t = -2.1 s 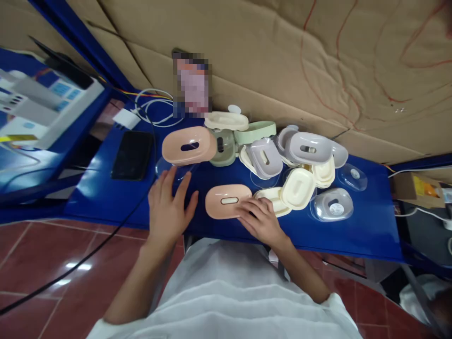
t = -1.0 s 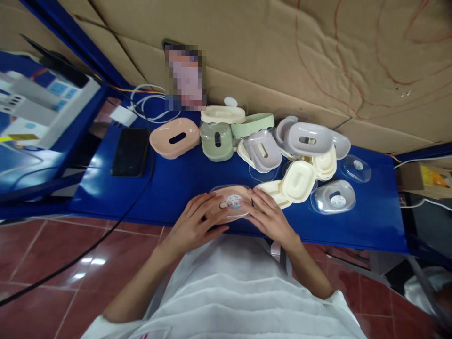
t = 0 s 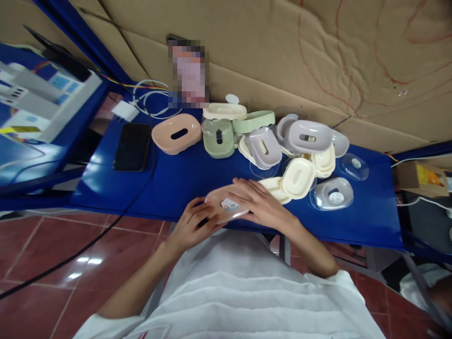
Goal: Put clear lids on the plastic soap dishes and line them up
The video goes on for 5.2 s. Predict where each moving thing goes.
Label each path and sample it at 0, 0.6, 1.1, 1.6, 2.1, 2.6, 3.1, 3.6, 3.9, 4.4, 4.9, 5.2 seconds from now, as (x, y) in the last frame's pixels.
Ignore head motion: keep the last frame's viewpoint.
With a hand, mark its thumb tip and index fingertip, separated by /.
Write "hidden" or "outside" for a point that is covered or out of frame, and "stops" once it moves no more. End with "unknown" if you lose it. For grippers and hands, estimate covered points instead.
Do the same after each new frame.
peach soap dish: (226, 204) (376, 211) (365, 201) stops
clear lid: (228, 203) (379, 211) (368, 201) stops
cream soap dish base: (274, 189) (272, 192) (254, 193) (213, 175) stops
cream soap dish base: (298, 177) (298, 177) (289, 178) (250, 194) (245, 199) (233, 201) hidden hidden hidden hidden hidden hidden
lilac soap dish: (263, 148) (263, 148) (263, 148) (263, 148) (269, 155) (254, 201) (244, 203) (242, 201) (240, 203) (251, 202) (252, 203) (255, 204)
clear lid: (264, 170) (264, 170) (264, 170) (264, 170) (264, 170) (264, 170) (264, 170) (252, 172) (252, 173) (256, 193) (255, 198) (261, 202)
left hand: (219, 220)/(218, 220) (265, 223)/(273, 208) (242, 210)/(246, 206) (242, 217)/(247, 205) (236, 213)/(240, 211) (236, 215)/(242, 198) (233, 218)/(241, 204) (229, 220)/(236, 207) (228, 221)/(234, 209) (239, 218)/(241, 203) (238, 218)/(248, 204) (241, 219)/(252, 208)
right hand: (238, 214)/(225, 195) (356, 212)/(393, 219) (295, 197)/(295, 185) (259, 202)/(251, 190) (276, 176)/(269, 167) (251, 231)/(256, 212) (250, 223)/(241, 214) (257, 183)/(251, 174) (257, 181)/(255, 178) (257, 180)/(246, 176) (259, 223)/(253, 201) (257, 224)/(257, 208)

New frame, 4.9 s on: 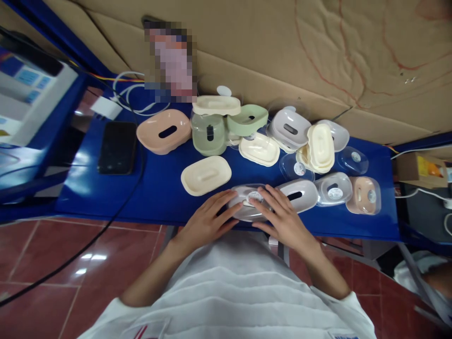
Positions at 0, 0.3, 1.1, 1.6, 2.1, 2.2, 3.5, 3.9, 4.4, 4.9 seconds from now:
cream soap dish base: (206, 175) (206, 175) (206, 175) (206, 175) (206, 175) (206, 173) (234, 194) hidden hidden hidden
lilac soap dish: (248, 203) (251, 204) (246, 206) (404, 213) (388, 205) stops
clear lid: (250, 201) (256, 203) (251, 207) (408, 214) (391, 205) stops
lilac soap dish: (297, 196) (297, 196) (297, 196) (297, 196) (265, 205) (249, 201) (260, 184) (240, 195) (239, 197) (243, 199)
clear lid: (297, 168) (297, 168) (297, 168) (297, 168) (297, 168) (297, 168) (297, 168) (297, 168) (297, 168) (285, 175)
left hand: (234, 218)/(244, 204) (237, 219)/(249, 208) (228, 223)/(232, 221) (273, 235)/(289, 225) (246, 219)/(252, 214) (219, 205)/(229, 195) (220, 211)/(228, 202) (225, 213)/(238, 208) (228, 213)/(231, 211) (228, 214)/(230, 211)
right hand: (256, 223)/(249, 201) (254, 223)/(253, 207) (256, 225)/(247, 214) (387, 211)/(419, 213) (333, 207)/(343, 195) (268, 212)/(264, 200) (266, 203)/(262, 194) (254, 212)/(242, 207) (251, 213)/(242, 206) (280, 190)/(285, 175)

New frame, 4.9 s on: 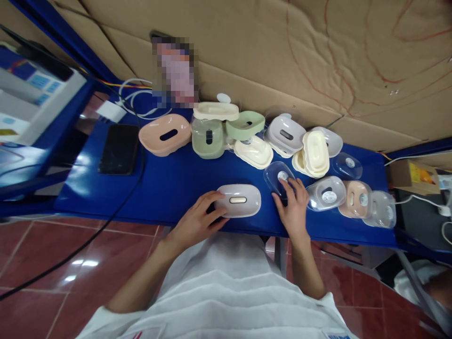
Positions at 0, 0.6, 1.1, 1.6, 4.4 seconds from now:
lilac soap dish: (238, 201) (239, 200) (239, 200) (240, 200) (376, 166)
clear lid: (280, 179) (239, 197) (240, 198) (241, 198) (379, 165)
cream soap dish base: (254, 152) (254, 152) (254, 152) (254, 152) (247, 182)
left hand: (224, 216)/(226, 213) (225, 214)/(232, 200) (227, 215)/(232, 202) (228, 215)/(234, 202) (243, 217)/(252, 206)
right hand: (276, 193)/(281, 179) (247, 218)/(236, 208) (249, 218)/(243, 204) (250, 217)/(247, 201) (268, 194)/(260, 189)

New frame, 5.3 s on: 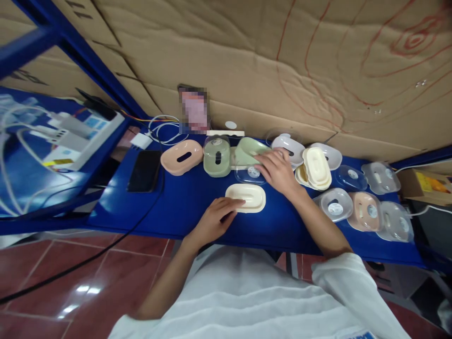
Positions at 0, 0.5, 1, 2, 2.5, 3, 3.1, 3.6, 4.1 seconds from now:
green soap dish: (251, 151) (247, 197) (241, 201) (239, 193) (238, 194) (237, 194) (237, 193) (275, 188) (371, 164)
clear lid: (251, 173) (251, 173) (251, 173) (241, 192) (239, 192) (239, 192) (238, 192) (279, 188) (371, 161)
left hand: (234, 212)/(243, 202) (234, 214)/(239, 207) (233, 221)/(236, 213) (229, 210)/(235, 195) (229, 212)/(232, 194) (229, 211)/(232, 194) (229, 211)/(232, 194) (227, 214)/(227, 192) (227, 211)/(233, 199)
right hand: (257, 167)/(252, 160) (251, 215)/(246, 210) (252, 217)/(241, 209) (256, 208)/(247, 194) (256, 209)/(246, 196) (256, 208)/(246, 196) (255, 209)/(247, 195) (284, 209)/(292, 184) (358, 177)/(381, 159)

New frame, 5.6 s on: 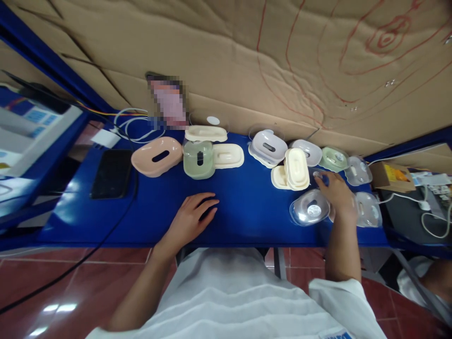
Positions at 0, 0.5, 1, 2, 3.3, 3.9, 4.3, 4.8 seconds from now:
cream soap dish base: (297, 169) (270, 175) (250, 184) (240, 177) (236, 186) hidden hidden hidden
lilac soap dish: (269, 146) (269, 146) (269, 146) (269, 147) (241, 171) (239, 176) (241, 176) (243, 178)
clear lid: (320, 178) (318, 175) (318, 175) (318, 175) (318, 175) (313, 172) (288, 174) (284, 170)
cream soap dish base: hidden (291, 171) (287, 179) (271, 186) stops
cream soap dish base: (279, 177) (275, 177) (270, 178) (255, 203) stops
left hand: (214, 208)/(218, 202) (232, 207)/(243, 198) (238, 198)/(237, 196) (227, 189)/(231, 189) (230, 188)/(236, 183) stops
right hand: (317, 176)/(319, 173) (271, 187)/(270, 172) (293, 170)/(288, 164) (273, 168)/(269, 161) (243, 191)/(238, 184) (306, 172)/(312, 165) (290, 181)/(294, 164) (280, 183)/(282, 162)

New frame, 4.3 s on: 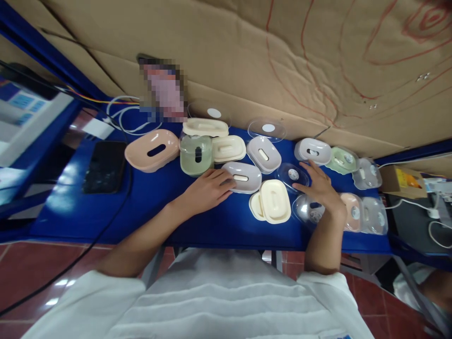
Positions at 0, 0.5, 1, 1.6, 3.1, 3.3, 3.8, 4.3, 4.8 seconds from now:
lilac soap dish: (242, 177) (244, 179) (237, 178) (240, 178) (237, 178) (239, 177) (336, 177) (338, 176) (333, 178)
clear lid: (292, 175) (289, 172) (237, 175) (241, 175) (237, 175) (240, 174) (339, 173) (340, 173) (336, 175)
left hand: (231, 191)/(235, 186) (230, 190)/(233, 184) (230, 190)/(240, 176) (231, 189)/(239, 178) (230, 190)/(232, 182) (231, 190)/(236, 181) (237, 196)/(242, 189) (236, 194)/(239, 190) (236, 194)/(238, 191)
right hand: (294, 182)/(299, 164) (284, 186)/(287, 163) (242, 195)/(234, 176) (247, 196)/(242, 171) (242, 195)/(239, 168) (243, 193)/(241, 166) (337, 188)/(344, 168) (342, 190)/(347, 172) (335, 187)/(339, 172)

